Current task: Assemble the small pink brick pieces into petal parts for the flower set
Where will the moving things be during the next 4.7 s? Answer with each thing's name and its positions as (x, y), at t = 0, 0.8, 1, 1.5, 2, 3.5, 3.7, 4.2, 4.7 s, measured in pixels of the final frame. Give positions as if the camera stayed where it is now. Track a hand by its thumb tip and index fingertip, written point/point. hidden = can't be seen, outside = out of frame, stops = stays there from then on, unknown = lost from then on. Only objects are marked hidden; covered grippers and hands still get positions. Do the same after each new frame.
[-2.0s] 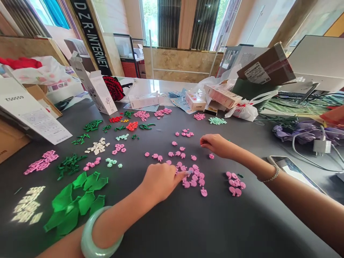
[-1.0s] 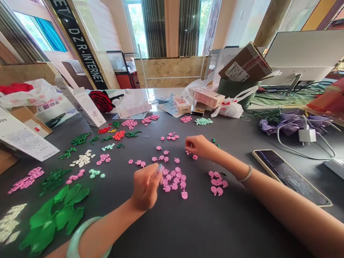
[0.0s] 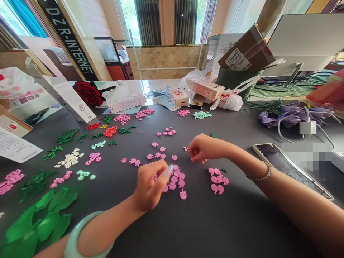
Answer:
pink petal brick: (192, 159) (173, 161) (172, 160) (172, 161) (171, 168) (174, 162) (175, 165) (178, 170) (178, 171)
left hand: (167, 170)/(164, 186) (173, 164)/(174, 182) (168, 162)/(169, 183) (167, 163)/(164, 186) (168, 162)/(166, 185) (176, 166)/(172, 182) (177, 169)/(172, 185) (179, 174)/(173, 187) (180, 175)/(173, 187)
right hand: (194, 161)/(198, 162) (172, 170)/(176, 167) (174, 168)/(174, 163) (172, 163)/(171, 162) (173, 169)/(171, 171) (178, 163)/(173, 165) (179, 165)/(176, 167) (181, 169)/(179, 174) (181, 170)/(180, 176)

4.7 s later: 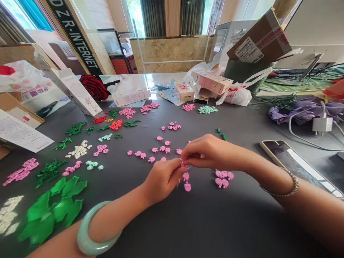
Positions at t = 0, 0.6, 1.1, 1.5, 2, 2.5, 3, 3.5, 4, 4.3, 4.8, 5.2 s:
pink petal brick: (183, 163) (180, 166) (178, 163) (180, 162) (180, 162) (183, 167) (184, 166) (182, 163) (192, 158) stops
pink petal brick: hidden hidden hidden hidden hidden hidden hidden hidden hidden (178, 126) (174, 131) (168, 148)
tiny pink connector piece: hidden (191, 143) (191, 142) (181, 157) (180, 159) hidden hidden hidden hidden hidden hidden hidden
left hand: (185, 167)/(178, 179) (180, 164)/(185, 176) (177, 163)/(173, 182) (180, 162)/(176, 182) (181, 165)/(176, 181) (184, 173)/(179, 184) (185, 171)/(180, 182) (182, 166)/(178, 180) (182, 168)/(177, 183) (181, 168)/(175, 184) (173, 156)/(170, 176) (169, 149)/(170, 166)
right hand: (186, 162)/(186, 168) (194, 141)/(191, 146) (193, 143)/(192, 147) (183, 162)/(185, 157) (184, 165)/(182, 165) (187, 167)/(188, 176) (188, 164)/(189, 173) (188, 159)/(186, 168) (193, 149)/(191, 156) (181, 128)/(176, 127) (176, 137)/(175, 136) (168, 164)/(169, 155)

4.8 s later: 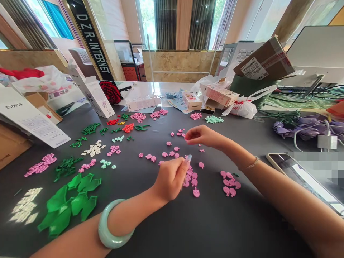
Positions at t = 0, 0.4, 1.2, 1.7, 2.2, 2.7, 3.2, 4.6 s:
pink petal brick: (184, 137) (183, 152) (185, 153) (187, 156) (190, 157) (189, 159) (188, 157) (183, 158)
tiny pink connector piece: (202, 150) (201, 151) (200, 151) (196, 150) (189, 154) hidden hidden hidden
left hand: (187, 160)/(184, 179) (184, 153)/(183, 169) (188, 153)/(190, 155) (190, 158)/(194, 156) (193, 160)/(192, 166) (192, 161)/(189, 171) (190, 159)/(189, 168) (184, 159)/(182, 170)
right hand: (187, 143)/(185, 142) (183, 167)/(183, 159) (206, 150)/(202, 153) (198, 152)/(201, 151) (190, 159)/(192, 158) (189, 161)/(188, 159) (187, 160)/(187, 159) (183, 162)/(184, 159)

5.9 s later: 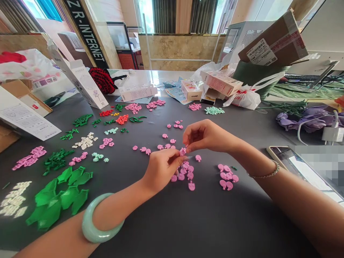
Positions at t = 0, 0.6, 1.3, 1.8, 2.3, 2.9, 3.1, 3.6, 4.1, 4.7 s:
pink petal brick: (183, 151) (183, 152) (184, 154) (186, 158) (185, 157) (195, 146) stops
left hand: (187, 156)/(181, 167) (187, 156)/(181, 166) (188, 158)/(181, 168) (187, 159)/(183, 169) (187, 161)/(184, 169) (196, 163)/(185, 170) (194, 162)/(185, 170) (195, 165)/(185, 173) (190, 161)/(182, 173) (189, 160)/(182, 173)
right hand: (186, 154)/(187, 147) (186, 152)/(184, 149) (190, 153)/(187, 154) (189, 155)/(188, 159) (189, 157)/(185, 158) (199, 142)/(194, 145) (202, 134)/(197, 136) (196, 135)/(192, 138) (182, 128)/(181, 129) (183, 130)/(178, 131)

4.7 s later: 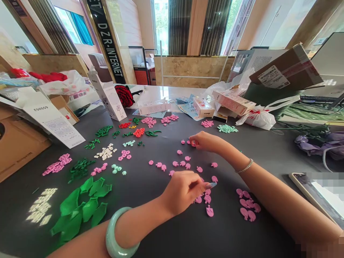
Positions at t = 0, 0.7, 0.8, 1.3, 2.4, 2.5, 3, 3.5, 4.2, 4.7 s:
pink petal brick: (192, 143) (189, 161) (190, 169) hidden hidden hidden (184, 151) (183, 152) (181, 155) (183, 155)
left hand: (213, 184)/(203, 196) (189, 156)/(189, 171) (190, 157)/(190, 172) (184, 154)/(188, 169) (182, 153)/(187, 169) (180, 152)/(187, 166) (181, 152)/(185, 162) (183, 151)/(183, 165) (179, 151)/(182, 168) (181, 151)/(184, 165)
right hand: (198, 147)/(193, 147) (198, 161)/(194, 167) (197, 161)/(195, 169) (213, 182)/(216, 189) (205, 213)/(209, 222) (206, 197)/(210, 205) (183, 154)/(185, 156) (186, 143)/(186, 142) (185, 152)/(184, 151) (184, 155)/(182, 155)

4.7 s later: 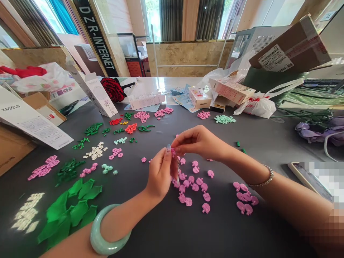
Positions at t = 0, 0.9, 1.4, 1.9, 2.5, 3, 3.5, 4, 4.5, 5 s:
pink petal brick: (173, 152) (174, 152) (175, 156) (174, 160) (174, 159) (177, 157) (178, 156) (180, 159) (183, 162) (176, 154)
left hand: (171, 148)/(176, 162) (172, 149)/(175, 165) (172, 155)/(174, 170) (171, 163)/(174, 172) (175, 164)/(176, 168) (179, 158)/(176, 168) (179, 158)/(176, 168) (184, 161)/(178, 177) (187, 165)/(179, 179) (179, 156)/(176, 174)
right hand: (174, 152)/(172, 152) (173, 156)/(176, 152) (173, 161)/(175, 157) (172, 165)/(177, 162) (173, 163)/(176, 159) (178, 160)/(178, 160) (179, 158)/(179, 159) (194, 131)/(188, 130) (195, 132)/(192, 134) (182, 154)/(184, 148)

